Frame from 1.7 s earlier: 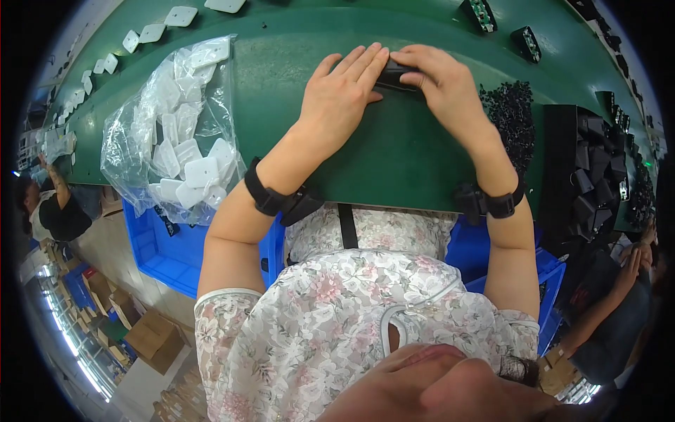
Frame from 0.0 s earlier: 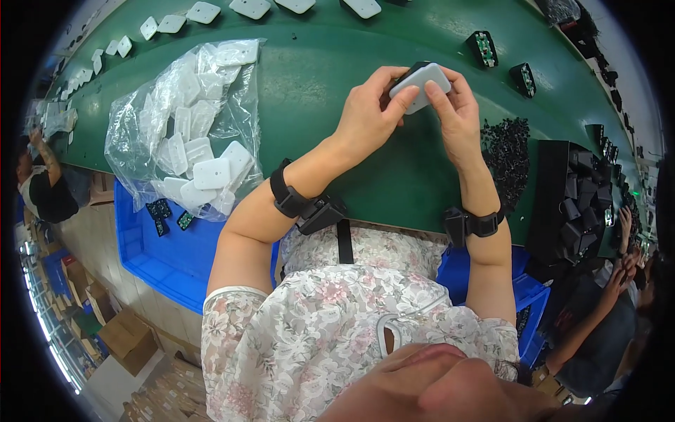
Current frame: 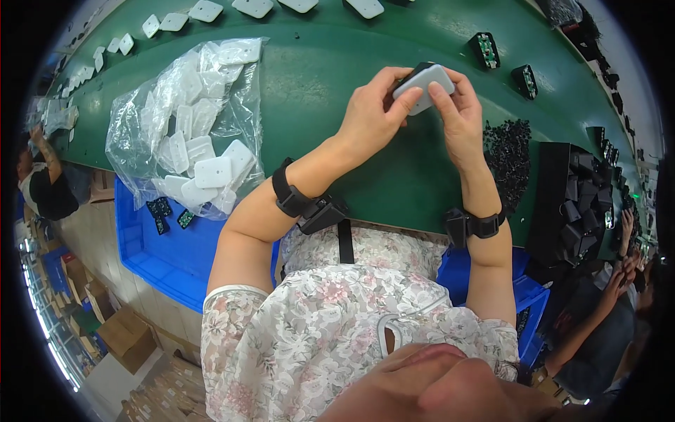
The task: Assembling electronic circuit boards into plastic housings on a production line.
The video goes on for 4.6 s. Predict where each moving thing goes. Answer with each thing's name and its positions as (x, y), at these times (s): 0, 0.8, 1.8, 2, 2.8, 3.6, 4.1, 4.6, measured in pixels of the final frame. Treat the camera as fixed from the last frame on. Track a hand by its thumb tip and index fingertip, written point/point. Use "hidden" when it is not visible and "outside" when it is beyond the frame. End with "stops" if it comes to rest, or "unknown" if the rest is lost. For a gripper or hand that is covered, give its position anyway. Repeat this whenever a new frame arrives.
black plastic housing: (412, 77) (433, 33) (414, 81) (414, 89) (436, 75) (447, 89) hidden hidden
white plastic cover: (424, 89) (436, 30) hidden hidden (417, 95) stops
left hand: (419, 92)/(412, 77) (425, 95)/(410, 62) (373, 67)/(375, 40) (373, 69)/(386, 50) (383, 78)/(402, 63) (400, 99)/(418, 71) stops
right hand: (435, 85)/(431, 66) (430, 22)/(423, 13) (416, 95)/(408, 59) (413, 102)/(410, 66) (439, 88)/(439, 57) (450, 100)/(426, 87) (437, 98)/(425, 89) (431, 96)/(425, 87)

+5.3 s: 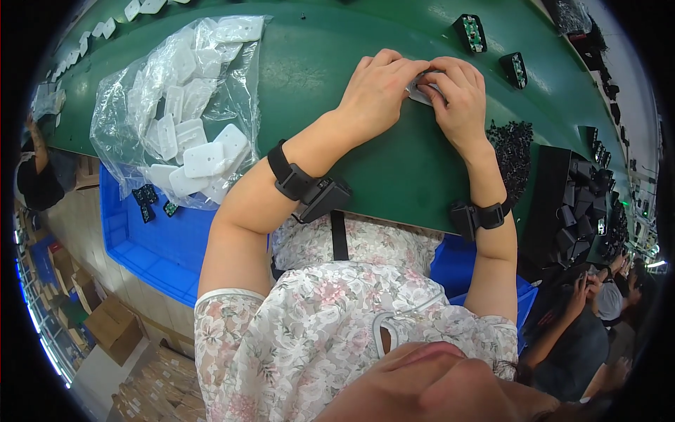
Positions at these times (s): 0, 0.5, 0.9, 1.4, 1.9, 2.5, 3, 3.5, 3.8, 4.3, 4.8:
black plastic housing: hidden hidden (468, 103) (472, 113) (473, 120) (455, 104) (431, 105) (421, 111) (420, 112) (432, 97) (427, 99)
white plastic cover: (421, 91) (426, 92) (435, 107) (427, 102) (401, 107) (417, 108) (415, 116) (420, 113) (424, 111) (429, 107) (428, 95)
left hand: (402, 90)/(427, 65) (403, 92)/(425, 67) (412, 98)/(429, 80) (398, 103)/(442, 99) (390, 93)/(425, 94) (388, 100)/(408, 74) (376, 98)/(419, 81) (367, 109)/(411, 97) (378, 122)/(410, 100) (413, 98)/(419, 75) (426, 88)/(415, 86)
right hand: (428, 84)/(429, 80) (450, 85)/(449, 73) (480, 100)/(471, 74) (490, 128)/(483, 102) (482, 137)/(487, 109) (466, 124)/(475, 95) (453, 121)/(450, 89) (442, 125)/(435, 97) (444, 128)/(431, 99) (450, 101)/(441, 74) (459, 82)/(435, 71)

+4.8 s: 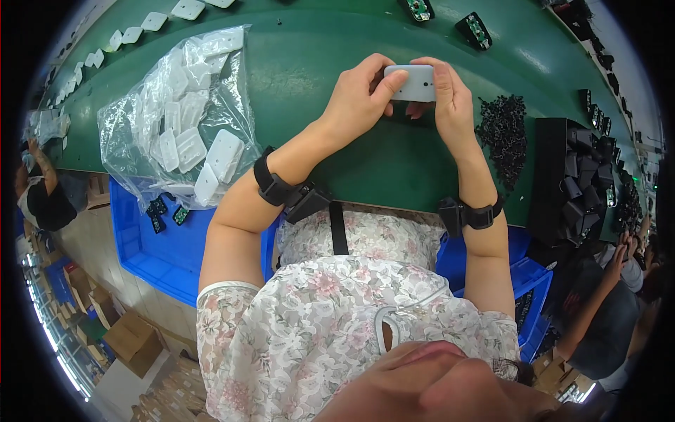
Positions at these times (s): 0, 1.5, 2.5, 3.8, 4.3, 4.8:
black plastic housing: (409, 87) outside outside stops
white plastic cover: (409, 82) outside outside stops
white plastic cover: hidden hidden hidden (421, 79) (417, 92) (404, 101)
clear bag of white covers: (179, 120) (179, 120) (200, 114) (219, 118) stops
left hand: (405, 76)/(396, 76) (388, 37)/(363, 8) (231, 135)/(226, 117) (414, 78)/(425, 63) (415, 94)/(418, 87) (396, 101)/(407, 96)
right hand: (438, 65)/(415, 59) outside (331, 55)/(315, 55) (471, 94)/(475, 92) (432, 83)/(430, 79) (415, 103)/(419, 103)

